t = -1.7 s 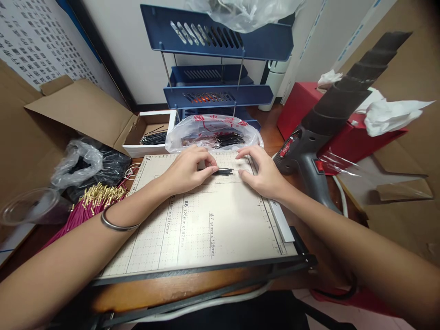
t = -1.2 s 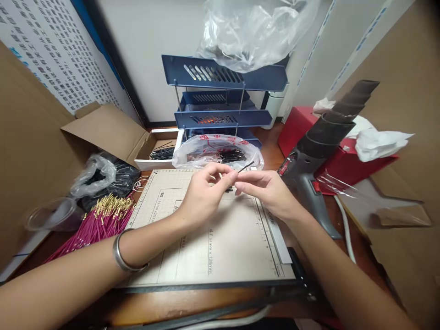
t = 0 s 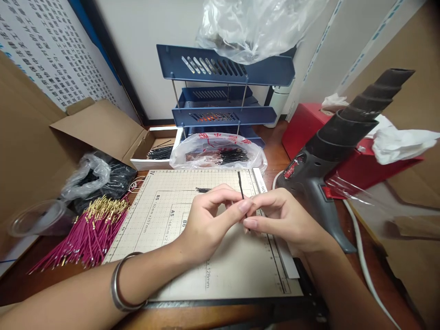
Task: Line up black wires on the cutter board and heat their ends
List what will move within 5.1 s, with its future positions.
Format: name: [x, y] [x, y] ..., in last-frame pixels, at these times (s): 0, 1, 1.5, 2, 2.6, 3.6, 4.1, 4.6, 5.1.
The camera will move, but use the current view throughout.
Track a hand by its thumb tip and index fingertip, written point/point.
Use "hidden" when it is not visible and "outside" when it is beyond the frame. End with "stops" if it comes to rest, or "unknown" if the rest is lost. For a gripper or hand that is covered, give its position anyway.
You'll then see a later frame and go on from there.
bundle of black wires: [208, 190] [220, 195] [221, 196] [217, 194] [191, 194] [172, 140] hidden hidden hidden
bundle of black wires: hidden hidden hidden hidden hidden hidden hidden [234, 154] [228, 144]
left hand: [255, 203]/[252, 213] [216, 195]/[214, 194] [215, 197]/[217, 198] [205, 196]/[210, 199] [177, 196]/[184, 201] [181, 140]/[170, 151] [227, 163]/[230, 157] [231, 160]/[231, 160] [221, 148]/[219, 155]
right hand: [238, 230]/[242, 228] [264, 173]/[268, 187] [255, 179]/[258, 189] [255, 178]/[259, 190] [255, 181]/[256, 190] [253, 178]/[263, 184] [256, 177]/[269, 188] stops

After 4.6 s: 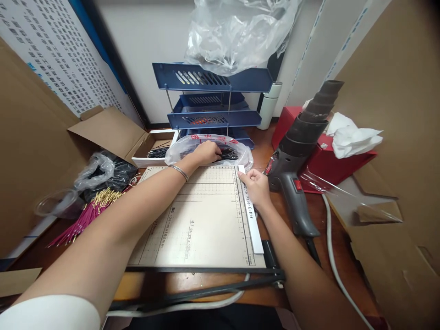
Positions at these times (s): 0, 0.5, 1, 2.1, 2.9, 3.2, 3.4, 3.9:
bundle of black wires: [224, 152] [216, 142] [225, 180] [220, 187] stops
left hand: [220, 158]/[222, 158] [209, 146]/[208, 153] [217, 179]/[221, 179] [212, 188]/[217, 185] [208, 183]/[217, 185] [215, 188]/[222, 190] [218, 190]/[224, 189] [221, 191]/[228, 183]

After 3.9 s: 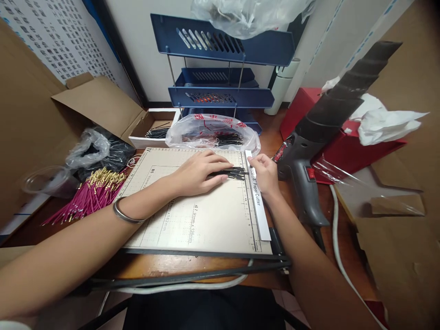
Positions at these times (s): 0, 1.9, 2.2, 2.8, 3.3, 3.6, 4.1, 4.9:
bundle of black wires: [228, 172] [225, 175] [225, 175] [225, 175] [225, 175] [225, 175] [225, 175] [242, 181]
single black wire: hidden hidden hidden [230, 171] [231, 162] [231, 134] hidden hidden
left hand: [227, 177]/[234, 170] [230, 135]/[229, 138] [230, 163]/[229, 165] [225, 170]/[224, 174] [225, 158]/[224, 163] [229, 132]/[226, 137] [225, 188]/[226, 168] [251, 209]/[245, 175]

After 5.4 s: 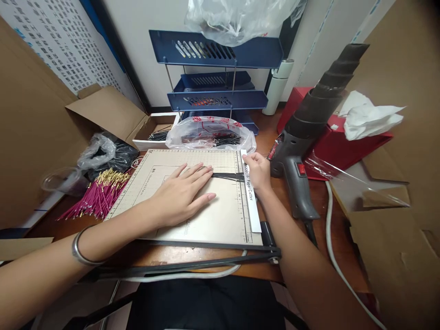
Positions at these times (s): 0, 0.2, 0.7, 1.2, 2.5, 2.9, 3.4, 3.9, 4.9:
bundle of black wires: [224, 176] [225, 177] [232, 176] [229, 178] [229, 178] [229, 178] [229, 178] [229, 178] [233, 178]
left hand: [216, 196]/[215, 172] [222, 196]/[221, 172] [232, 189]/[232, 173] [231, 172]/[230, 175] [233, 169]/[232, 171] [233, 168]/[232, 171] [222, 169]/[223, 171] [229, 173]/[231, 176] [231, 180]/[230, 182]
right hand: [244, 156]/[248, 164] [243, 156]/[248, 163] [243, 156]/[248, 163] [243, 155]/[249, 163] [235, 166]/[244, 157] [235, 166]/[244, 158] [240, 158]/[245, 156] stops

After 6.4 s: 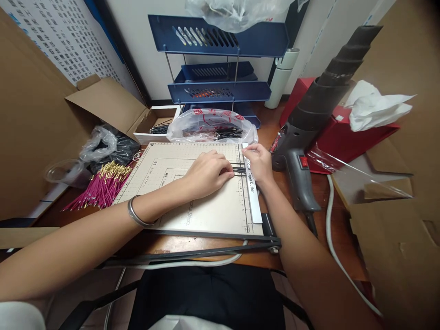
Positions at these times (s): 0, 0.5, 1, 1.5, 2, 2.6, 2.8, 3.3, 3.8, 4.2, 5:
bundle of black wires: [235, 170] [236, 171] [235, 165] [234, 164] [239, 161] [216, 162] [218, 162] [224, 162] [219, 162] stops
single black wire: hidden hidden hidden hidden hidden hidden hidden hidden [225, 157] [220, 154] [230, 148]
left hand: [232, 174]/[229, 177] [233, 174]/[230, 177] [232, 168]/[229, 170] [239, 172]/[238, 154] [254, 180]/[240, 154] [264, 181]/[244, 152] [254, 180]/[239, 153] [233, 155]/[232, 149] [226, 157]/[225, 158] [225, 153]/[224, 157] [226, 148]/[228, 150]
right hand: [243, 151]/[246, 152] [242, 150]/[245, 152] [242, 150]/[246, 152] [242, 150]/[245, 152] [242, 151]/[246, 152] [242, 151]/[246, 152] [242, 150]/[246, 152] [242, 149]/[248, 148] [236, 146]/[242, 142] [239, 143]/[242, 138] [234, 146]/[238, 138]

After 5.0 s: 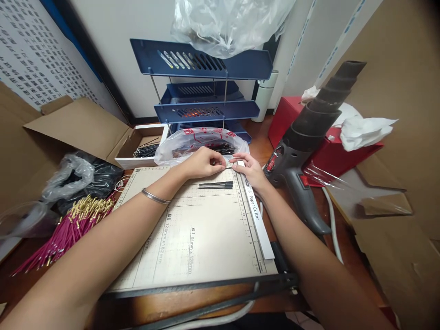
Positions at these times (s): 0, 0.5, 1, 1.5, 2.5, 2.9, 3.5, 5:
left hand: [223, 168]/[225, 169] [223, 167]/[226, 168] [224, 166]/[225, 168] [221, 148]/[224, 162] [215, 166]/[221, 167] [214, 169]/[220, 168] [217, 162]/[219, 166] [224, 165]/[226, 166]
right hand: [231, 166]/[234, 156] [230, 167]/[231, 166] [230, 167]/[231, 167] [229, 166]/[231, 162] [230, 166]/[231, 167] [230, 166]/[232, 167] [229, 166]/[232, 167] [232, 165]/[233, 158]

